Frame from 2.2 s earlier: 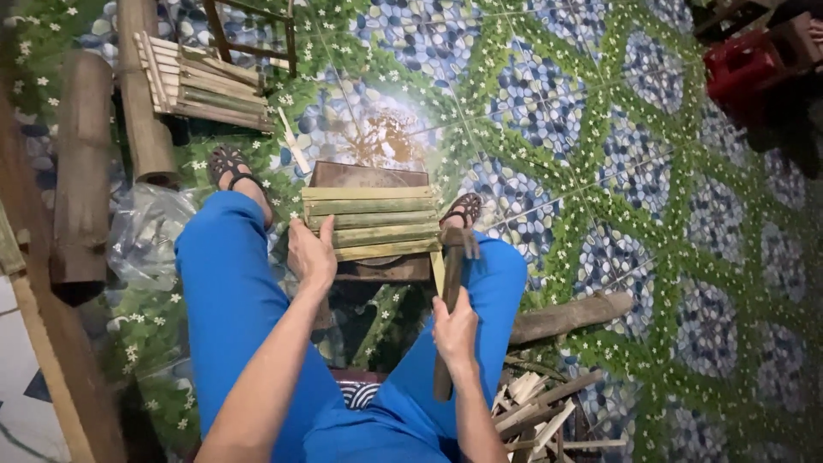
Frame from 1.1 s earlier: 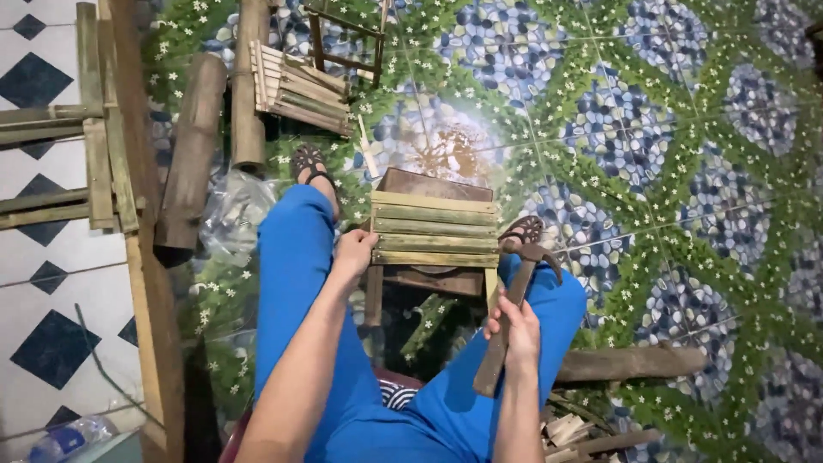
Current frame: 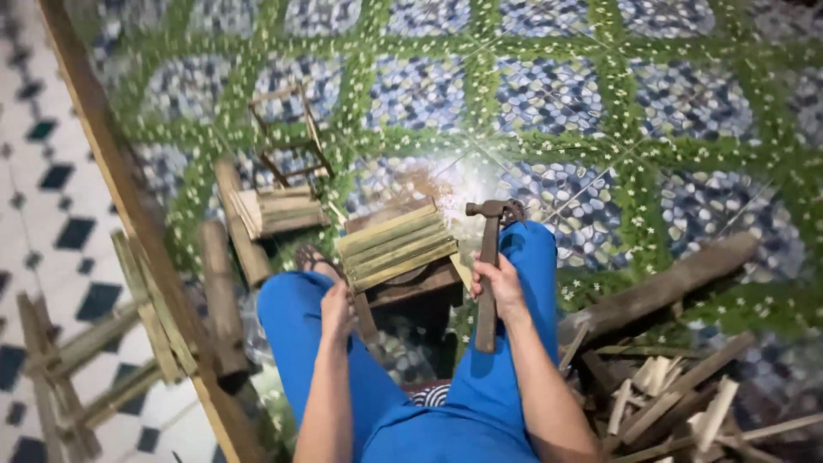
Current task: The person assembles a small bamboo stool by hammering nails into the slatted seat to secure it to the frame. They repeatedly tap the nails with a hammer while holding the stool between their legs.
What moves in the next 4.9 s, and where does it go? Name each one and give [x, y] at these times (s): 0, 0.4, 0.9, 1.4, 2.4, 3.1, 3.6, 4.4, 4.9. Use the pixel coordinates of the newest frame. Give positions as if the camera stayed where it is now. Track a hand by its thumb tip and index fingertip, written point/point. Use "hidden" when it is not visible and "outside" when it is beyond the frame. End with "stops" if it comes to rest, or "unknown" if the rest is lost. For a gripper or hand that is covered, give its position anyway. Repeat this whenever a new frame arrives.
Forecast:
claw hammer with wooden handle: [489, 260] [498, 260] [495, 266] [478, 268] [377, 272] [422, 244] [441, 240] [459, 253] [475, 250]
left hand: [345, 284]/[350, 285] [365, 292]/[353, 287] [366, 294]/[352, 291] [335, 266]/[345, 268] [335, 244]/[349, 250] [345, 243]/[355, 250] [347, 248]/[355, 254] [348, 248]/[345, 252] [418, 243]/[395, 220]
right hand: [470, 263]/[474, 257] [480, 264]/[487, 258] [477, 267]/[481, 264] [467, 274]/[463, 269] [370, 279]/[373, 272] [418, 252]/[420, 250] [436, 239]/[437, 237] [450, 255]/[453, 255] [462, 246]/[465, 245]

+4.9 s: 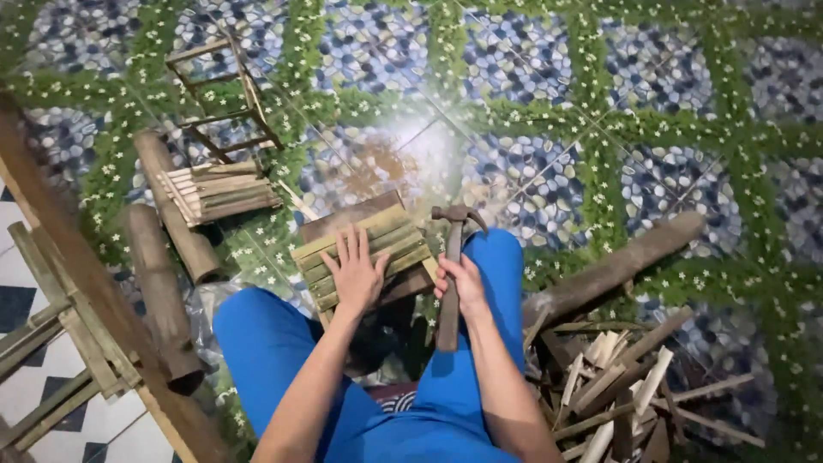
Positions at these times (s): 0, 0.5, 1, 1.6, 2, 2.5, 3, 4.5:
claw hammer with wooden handle: [451, 262] [453, 268] [449, 274] [445, 277] [448, 290] [413, 307] [369, 326] [360, 318]
left hand: [389, 255]/[363, 230] [397, 257]/[370, 227] [407, 266]/[376, 227] [402, 264]/[372, 227] [403, 268]/[372, 230] [319, 292]/[316, 290] [324, 293]/[329, 290] [316, 288]/[321, 280]
right hand: [438, 259]/[440, 257] [438, 270]/[441, 266] [440, 286]/[442, 269] [432, 289]/[436, 270] [440, 298]/[443, 285] [401, 310]/[404, 309] [362, 337]/[362, 324] [352, 330]/[356, 310]

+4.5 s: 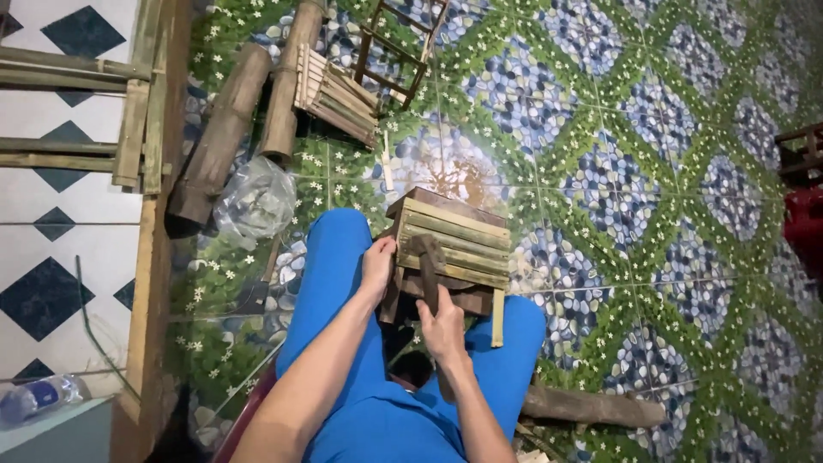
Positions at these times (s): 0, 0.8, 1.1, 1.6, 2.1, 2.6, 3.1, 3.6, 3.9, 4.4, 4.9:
claw hammer with wooden handle: [431, 297] [433, 277] [433, 270] [428, 247] [468, 298] [527, 297] [516, 277] [516, 293] [519, 296] [511, 303] [512, 313]
green bamboo slatted seat panel: [454, 243] [452, 245] [451, 245] [455, 245] [470, 252] [484, 250] [491, 239] [496, 233] stops
left hand: [392, 242]/[394, 238] [393, 221]/[393, 222] [395, 220]/[396, 219] [396, 223]/[399, 223] [408, 223]/[394, 205] [484, 254]/[481, 221] [486, 253]/[483, 218] [489, 249]/[485, 216] stops
right hand: [419, 303]/[429, 288] [419, 285]/[429, 271] [423, 277]/[429, 266] [421, 257]/[428, 248] [457, 299]/[460, 300] [512, 300]/[515, 299] [503, 282]/[508, 276] [504, 297]/[516, 291] [506, 297]/[516, 288] [498, 305]/[508, 293] [502, 316]/[511, 304]

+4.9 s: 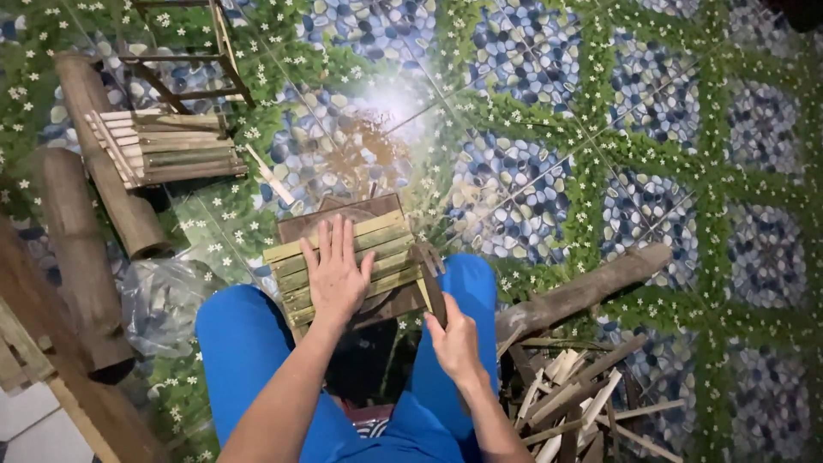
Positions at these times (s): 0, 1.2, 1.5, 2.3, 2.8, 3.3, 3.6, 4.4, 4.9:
claw hammer with wooden handle: [437, 305] [449, 326] [449, 326] [436, 292] [420, 274] [420, 289] [411, 335] [304, 305] [321, 309]
green bamboo slatted seat panel: [342, 268] [345, 265] [345, 267] [344, 266] [343, 269] [343, 269] [345, 272] [358, 256] [352, 255]
left hand: [372, 253]/[349, 221] [374, 252]/[348, 218] [373, 252]/[348, 220] [376, 252]/[349, 223] [375, 252]/[349, 223] [376, 253]/[349, 225] [359, 251]/[331, 223] [277, 239]/[287, 242] [278, 240]/[288, 241]
right hand: [427, 316]/[433, 294] [438, 334]/[442, 320] [439, 333]/[443, 315] [426, 304]/[430, 286] [405, 287]/[414, 266] [409, 296]/[415, 279] [398, 339]/[400, 337] [297, 314]/[302, 307] [310, 320]/[316, 308]

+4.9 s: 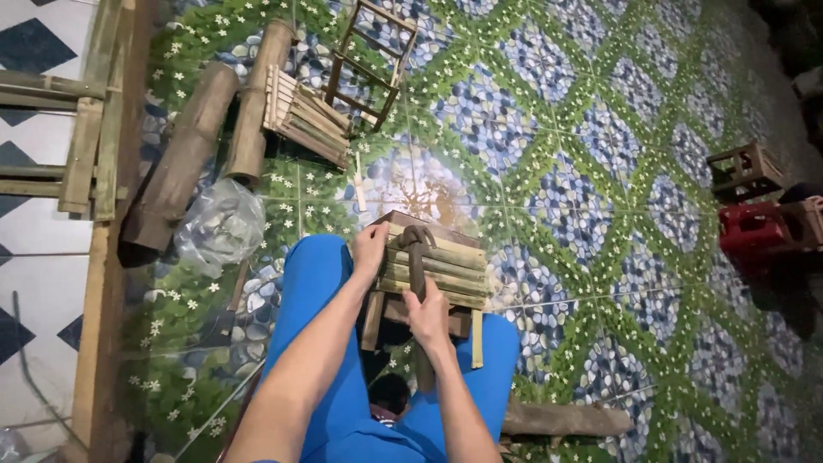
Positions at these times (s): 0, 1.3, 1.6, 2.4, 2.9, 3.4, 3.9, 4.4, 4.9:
claw hammer with wooden handle: [418, 288] [465, 339] [474, 348] stops
green bamboo slatted seat panel: [433, 269] [455, 276] [444, 276] [437, 269] stops
left hand: [389, 225]/[390, 232] [419, 285]/[392, 273] [405, 289]/[388, 282] [381, 279]/[380, 276] [383, 275]/[380, 275] [387, 280]/[382, 281] stops
right hand: [407, 291]/[411, 286] [460, 339]/[470, 330] [458, 348]/[458, 339] stops

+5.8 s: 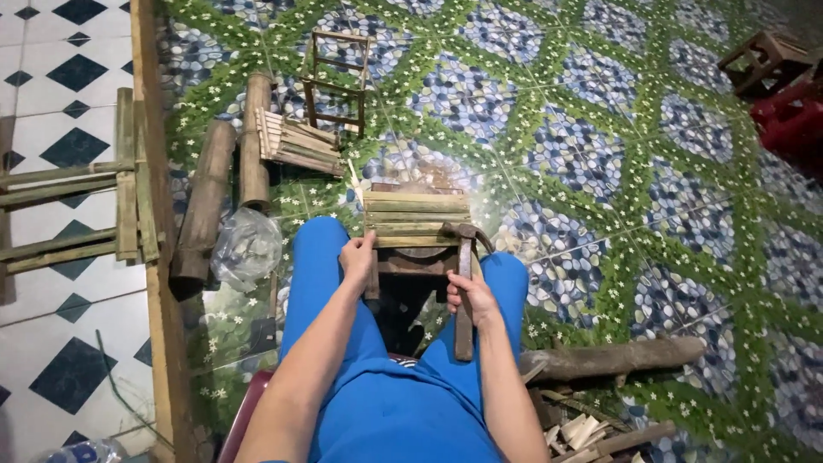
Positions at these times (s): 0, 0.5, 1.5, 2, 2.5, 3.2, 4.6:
claw hammer with wooden handle: [464, 275] [465, 276] [403, 263] [402, 262] [403, 247] [404, 245] [391, 217]
left hand: [373, 235]/[373, 246] [374, 234]/[373, 246] [368, 231]/[373, 235] [368, 235]/[374, 237] [369, 223]/[372, 229] [364, 215]/[368, 222] [367, 200]/[368, 195]
right hand: [446, 275]/[449, 273] [445, 276]/[450, 274] [392, 274]/[401, 256] [395, 274]/[399, 259] [394, 260]/[399, 242] [396, 253]/[402, 238] [380, 229]/[391, 214]

